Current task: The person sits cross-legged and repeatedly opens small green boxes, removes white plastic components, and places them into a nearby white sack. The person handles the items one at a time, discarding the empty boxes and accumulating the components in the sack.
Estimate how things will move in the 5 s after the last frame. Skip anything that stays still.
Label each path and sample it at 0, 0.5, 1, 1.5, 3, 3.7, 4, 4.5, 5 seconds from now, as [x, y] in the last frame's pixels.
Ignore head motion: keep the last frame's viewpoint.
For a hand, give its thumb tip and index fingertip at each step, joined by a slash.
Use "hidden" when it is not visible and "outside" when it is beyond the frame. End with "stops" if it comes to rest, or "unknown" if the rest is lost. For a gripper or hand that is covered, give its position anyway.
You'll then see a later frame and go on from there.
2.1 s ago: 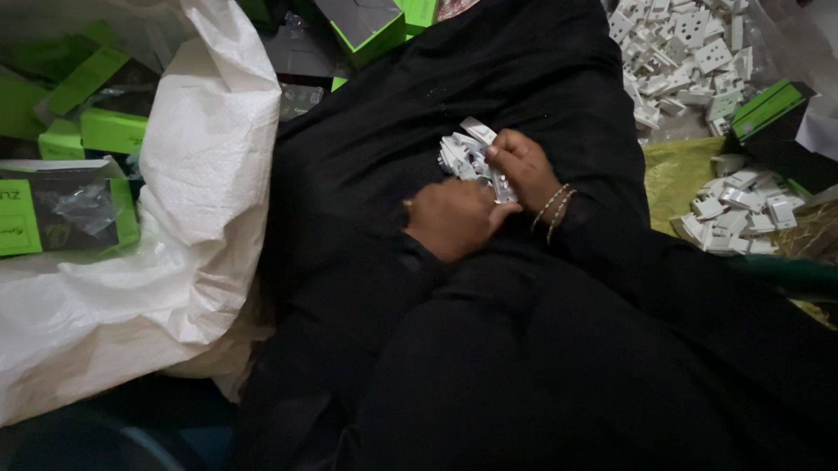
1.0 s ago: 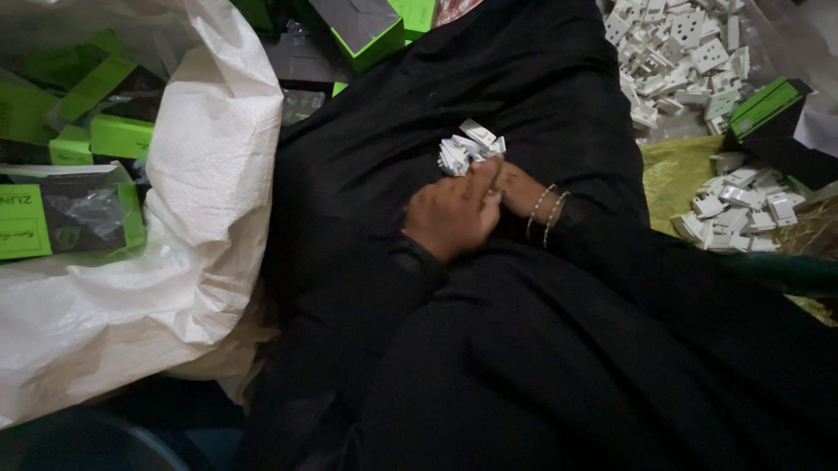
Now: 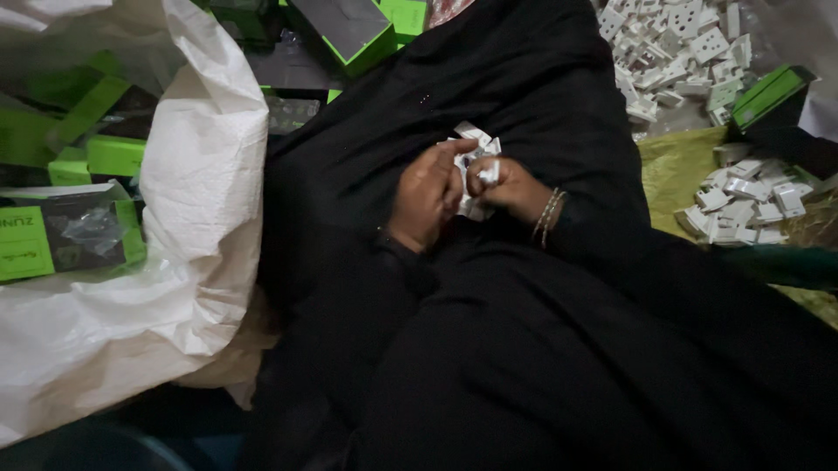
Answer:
white plastic switch: [488, 171] [480, 172] [482, 176] [471, 170] [474, 169] [474, 173] [477, 182] stops
left hand: [444, 155]/[471, 153] [467, 174]/[467, 160] [480, 185]/[476, 175] [467, 173]/[463, 178] [477, 191]/[457, 171] [479, 192]/[461, 174] [472, 190]/[464, 191] [483, 196]/[471, 192] [486, 198]/[471, 201]
right hand: [477, 199]/[472, 189] [475, 192]/[462, 168] [484, 195]/[463, 172] [478, 172]/[464, 179] [478, 158]/[468, 156] [481, 147]/[471, 154] [480, 155]/[473, 165] [484, 150]/[473, 154] [483, 154]/[473, 157]

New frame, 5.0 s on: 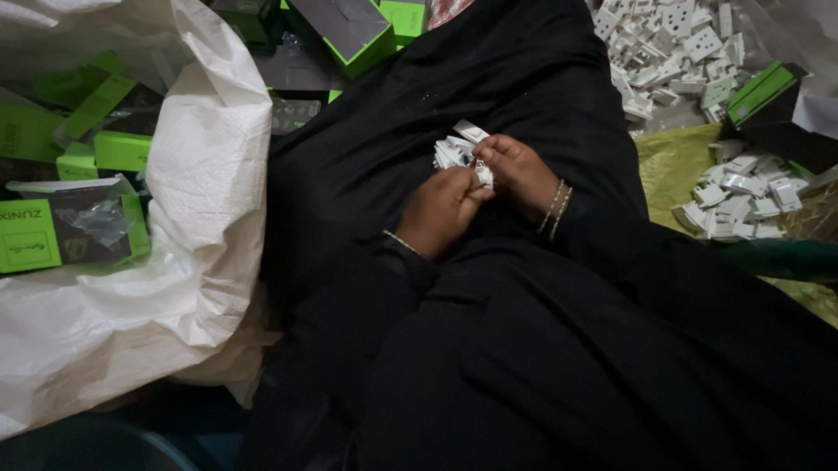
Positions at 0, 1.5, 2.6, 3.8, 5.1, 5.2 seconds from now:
white plastic switch: [483, 174] [473, 167] [474, 174] [496, 206] stops
clear plastic wrapper: [478, 175] [460, 171] [457, 181] [466, 174] stops
left hand: [487, 193]/[473, 195] [458, 166]/[456, 158] [453, 162]/[444, 172] [472, 176]/[465, 183] [477, 194]/[478, 181] [472, 187]/[470, 184]
right hand: [484, 149]/[474, 152] [485, 162]/[484, 140] [474, 182]/[464, 165] [471, 170]/[465, 163] [472, 176]/[473, 144] [478, 167]/[475, 140]

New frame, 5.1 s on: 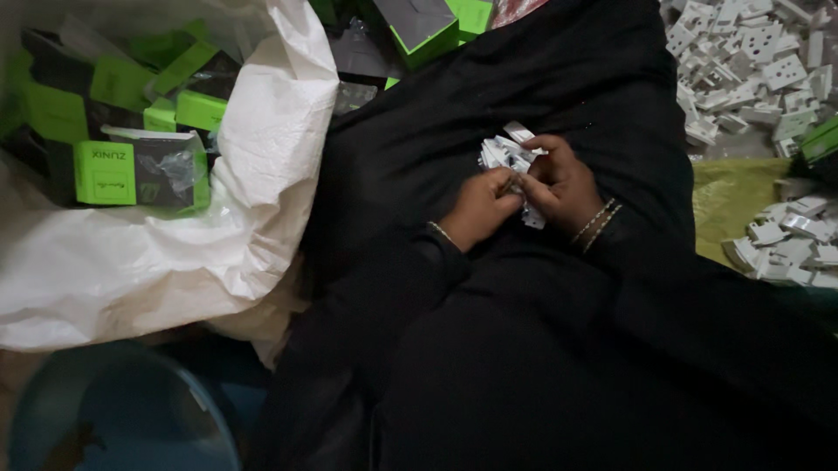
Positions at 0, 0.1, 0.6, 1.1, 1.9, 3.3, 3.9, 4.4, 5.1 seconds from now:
clear plastic wrapper: [516, 183] [516, 177] [151, 61] hidden hidden hidden hidden hidden hidden
white plastic switch: hidden hidden hidden hidden hidden [561, 156] [565, 167] [562, 174] [569, 171]
left hand: [523, 196]/[526, 183] [521, 188]/[519, 185] [104, 80]/[85, 49] [284, 127]/[276, 102] [513, 169]/[522, 166] [527, 156]/[528, 147] [566, 195]/[522, 165] [565, 199]/[515, 179] [569, 190]/[540, 188]
right hand: [522, 178]/[529, 146] [529, 169]/[531, 142] [539, 158]/[537, 141] [537, 156]/[534, 146] [632, 119]/[654, 87] [575, 136]/[555, 129] [570, 136]/[557, 144] [566, 140]/[555, 151] [579, 126]/[558, 154]

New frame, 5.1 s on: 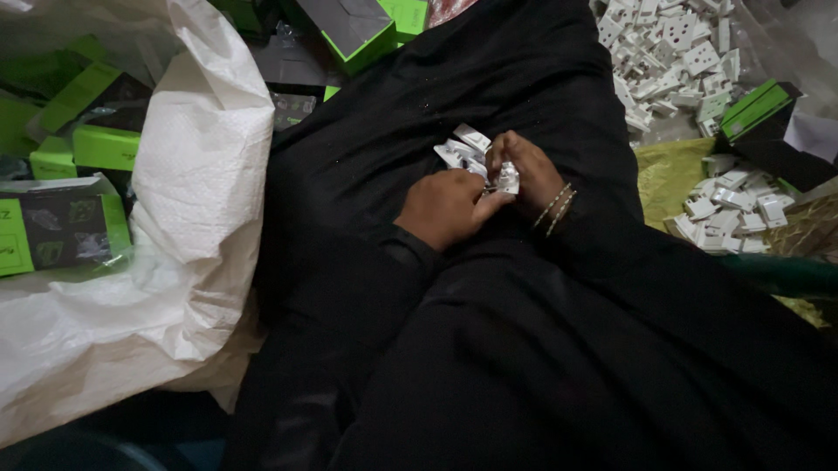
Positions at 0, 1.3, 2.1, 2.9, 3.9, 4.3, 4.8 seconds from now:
white plastic switch: [507, 178] hidden [490, 172] [473, 169] [478, 180] [511, 142] [475, 169]
thin metal blade: hidden hidden [467, 165] [463, 152] [496, 212] [509, 235] [480, 196]
left hand: [509, 199]/[481, 197] [484, 179]/[478, 155] [486, 179]/[488, 165] [466, 174]/[465, 177] [487, 186]/[479, 181] [498, 253]/[493, 244] [486, 189]/[465, 178]
right hand: [510, 132]/[495, 160] [471, 198]/[469, 187] [475, 188]/[461, 150] [481, 166]/[468, 169] [482, 153]/[472, 178] [527, 116]/[495, 141] [487, 147]/[471, 158]

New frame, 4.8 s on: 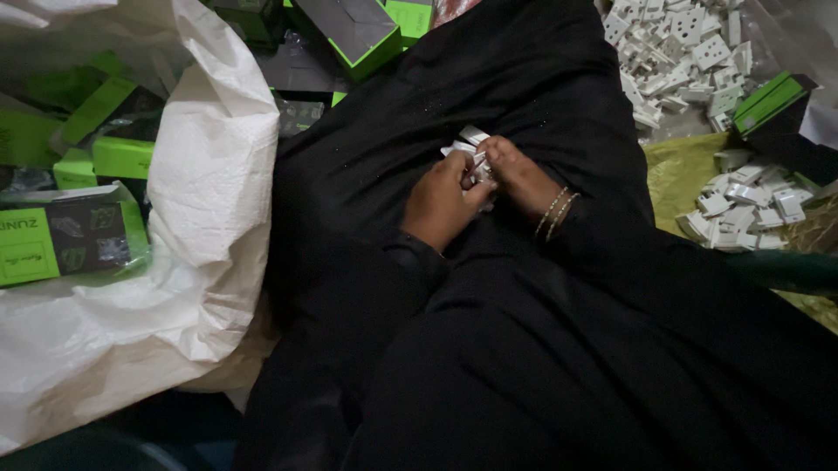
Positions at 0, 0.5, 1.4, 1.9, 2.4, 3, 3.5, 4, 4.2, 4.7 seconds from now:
white plastic switch: [481, 166] [497, 153] [473, 176] [476, 170] [470, 170] [460, 154] [455, 161] [531, 124] [578, 102] hidden
clear plastic wrapper: hidden hidden hidden [470, 164] [465, 160] [479, 162] [506, 139] [466, 182] [473, 175] [492, 157]
thin metal blade: [486, 193] [458, 156] hidden hidden hidden hidden [442, 144] [459, 131] [568, 92] hidden
left hand: [492, 186]/[471, 175] [452, 178]/[454, 160] [478, 185]/[473, 166] [466, 168]/[459, 168] [458, 161]/[457, 167] [450, 146]/[448, 151] [445, 155]/[440, 160] [450, 152]/[438, 140] [560, 104]/[546, 88] [442, 187]/[429, 175]
right hand: [493, 143]/[477, 155] [480, 160]/[483, 133] [477, 208]/[472, 126] [470, 192]/[470, 146] [475, 189]/[465, 148] [477, 175]/[474, 159] [504, 145]/[503, 124] [467, 188]/[461, 178] [462, 174]/[452, 155] [499, 157]/[490, 141]

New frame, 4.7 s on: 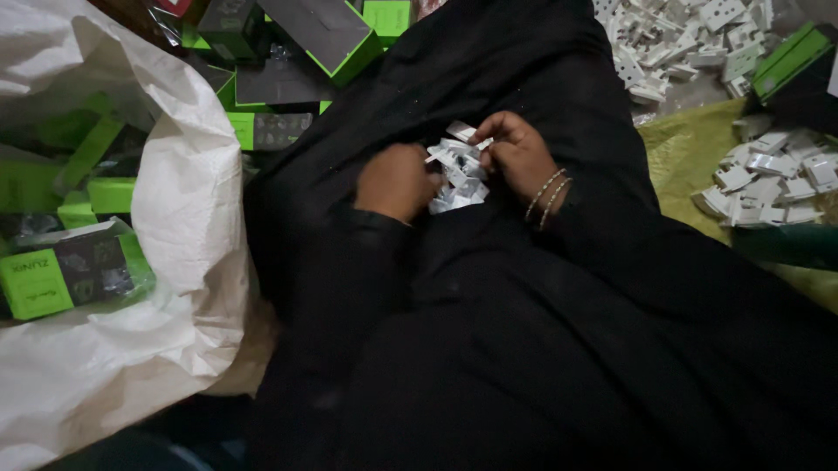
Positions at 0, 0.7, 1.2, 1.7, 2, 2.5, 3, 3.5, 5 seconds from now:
clear plastic wrapper: [482, 147] [456, 153] [464, 163] outside hidden hidden hidden hidden hidden
wrapped white plastic switch: hidden hidden hidden hidden hidden [471, 153] [462, 152] [457, 153] [496, 162]
left hand: [433, 182]/[420, 171] [445, 152]/[440, 146] [464, 168]/[460, 160] [28, 216]/outside [54, 226]/outside [450, 173]/[424, 143] [463, 171]/[452, 151] [453, 169]/[443, 149] [498, 191]/[448, 185]
right hand: [490, 146]/[479, 131] [469, 147]/[457, 147] [473, 156]/[439, 123] [472, 127]/[470, 89] [459, 185]/[447, 170] [481, 147]/[476, 123] [477, 151]/[465, 128] [469, 151]/[456, 133] [491, 125]/[494, 140]

